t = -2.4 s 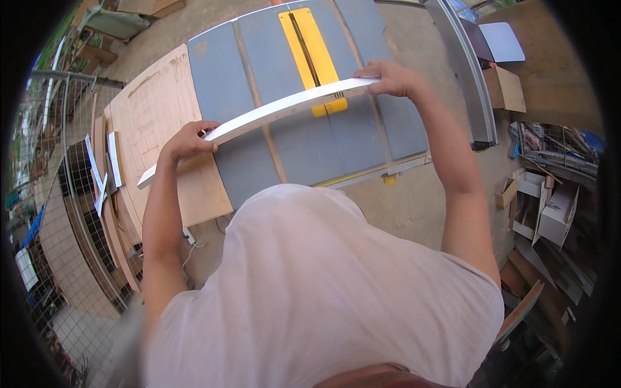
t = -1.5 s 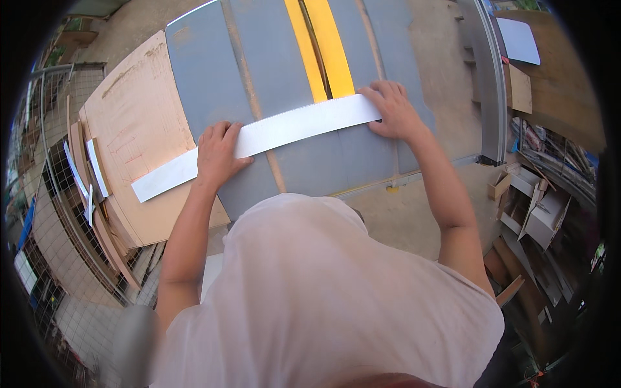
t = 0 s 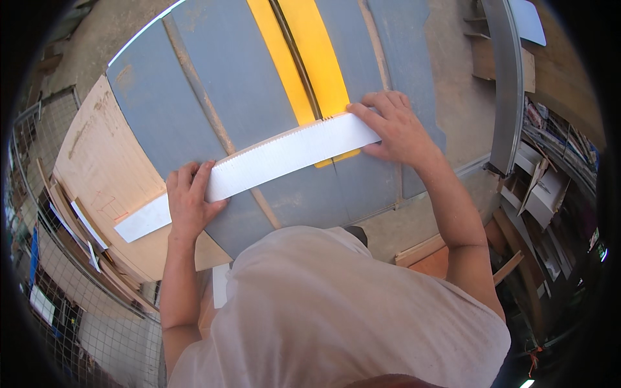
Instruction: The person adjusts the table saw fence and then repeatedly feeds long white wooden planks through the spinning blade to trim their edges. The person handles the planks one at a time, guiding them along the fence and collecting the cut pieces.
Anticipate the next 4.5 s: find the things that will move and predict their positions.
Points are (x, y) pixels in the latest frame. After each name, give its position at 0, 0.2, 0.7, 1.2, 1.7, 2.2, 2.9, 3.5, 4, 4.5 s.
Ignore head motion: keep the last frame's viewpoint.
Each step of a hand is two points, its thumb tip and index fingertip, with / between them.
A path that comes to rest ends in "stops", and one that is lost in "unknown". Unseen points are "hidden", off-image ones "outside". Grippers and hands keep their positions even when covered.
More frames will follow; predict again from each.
long white wooden plank: (246, 171) (246, 170) (245, 168) (242, 167) (233, 160) (232, 158) (230, 153) (228, 150) (226, 148) (223, 145)
left hand: (218, 199)/(211, 163) (218, 199)/(210, 163) (217, 198)/(210, 162) (218, 193)/(210, 159) (218, 183)/(207, 148) (217, 182)/(203, 145) (215, 179)/(199, 142) (213, 176)/(198, 138) (212, 174)/(198, 134) (211, 171)/(196, 132)
right hand: (369, 140)/(353, 108) (368, 139)/(352, 107) (368, 137)/(352, 106) (365, 133)/(350, 103) (361, 123)/(348, 93) (359, 124)/(343, 92) (355, 117)/(340, 85) (352, 120)/(341, 82) (355, 117)/(341, 82) (353, 111)/(339, 76)

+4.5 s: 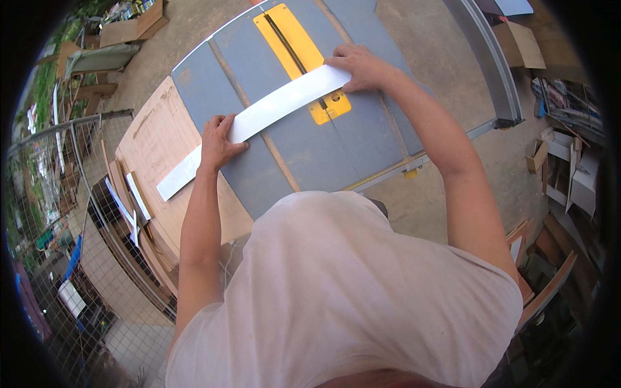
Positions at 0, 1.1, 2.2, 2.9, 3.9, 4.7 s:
long white wooden plank: (251, 120) (250, 117) (248, 113) (247, 111) (244, 107) (241, 104)
left hand: (244, 145)/(233, 115) (243, 142)/(231, 112) (240, 138)/(230, 108) (240, 136)/(229, 106) (238, 132)/(227, 102) (237, 127)/(227, 97)
right hand: (345, 87)/(327, 63) (343, 85)/(326, 60) (340, 81)/(323, 56) (339, 78)/(321, 53) (338, 72)/(319, 49) (338, 65)/(317, 43)

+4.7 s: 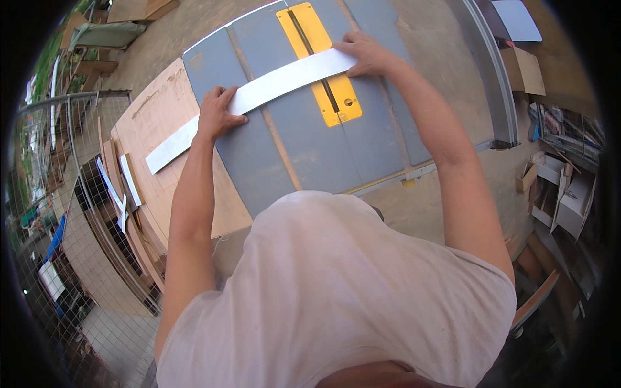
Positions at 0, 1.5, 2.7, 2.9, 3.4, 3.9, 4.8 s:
long white wooden plank: (249, 96) (248, 93) (246, 87) (247, 86) (245, 83) (240, 76) (231, 56)
left hand: (242, 119)/(235, 88) (253, 109)/(251, 86) (251, 103)/(249, 79) unknown
right hand: (351, 70)/(333, 46) (352, 67)/(336, 42) (349, 60)/(333, 35) (349, 59)/(332, 34) (346, 56)/(330, 31) (342, 47)/(326, 24) (342, 18)/(328, 4)

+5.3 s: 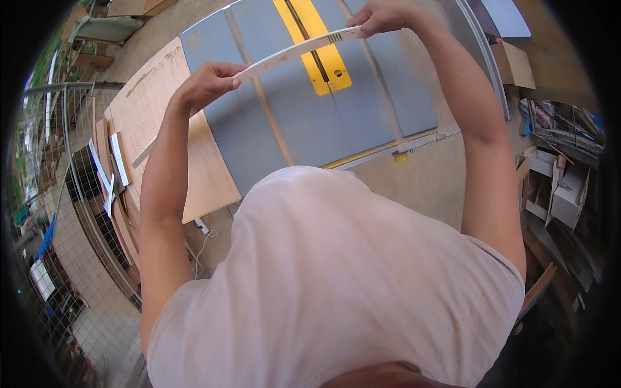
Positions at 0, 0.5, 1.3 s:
long white wooden plank: (246, 73) (264, 102) (268, 117)
left hand: (246, 87)/(248, 72) (263, 123)/(262, 94) (262, 141)/(264, 110)
right hand: (363, 39)/(352, 32) (373, 79)/(360, 53) (367, 94)/(350, 70)

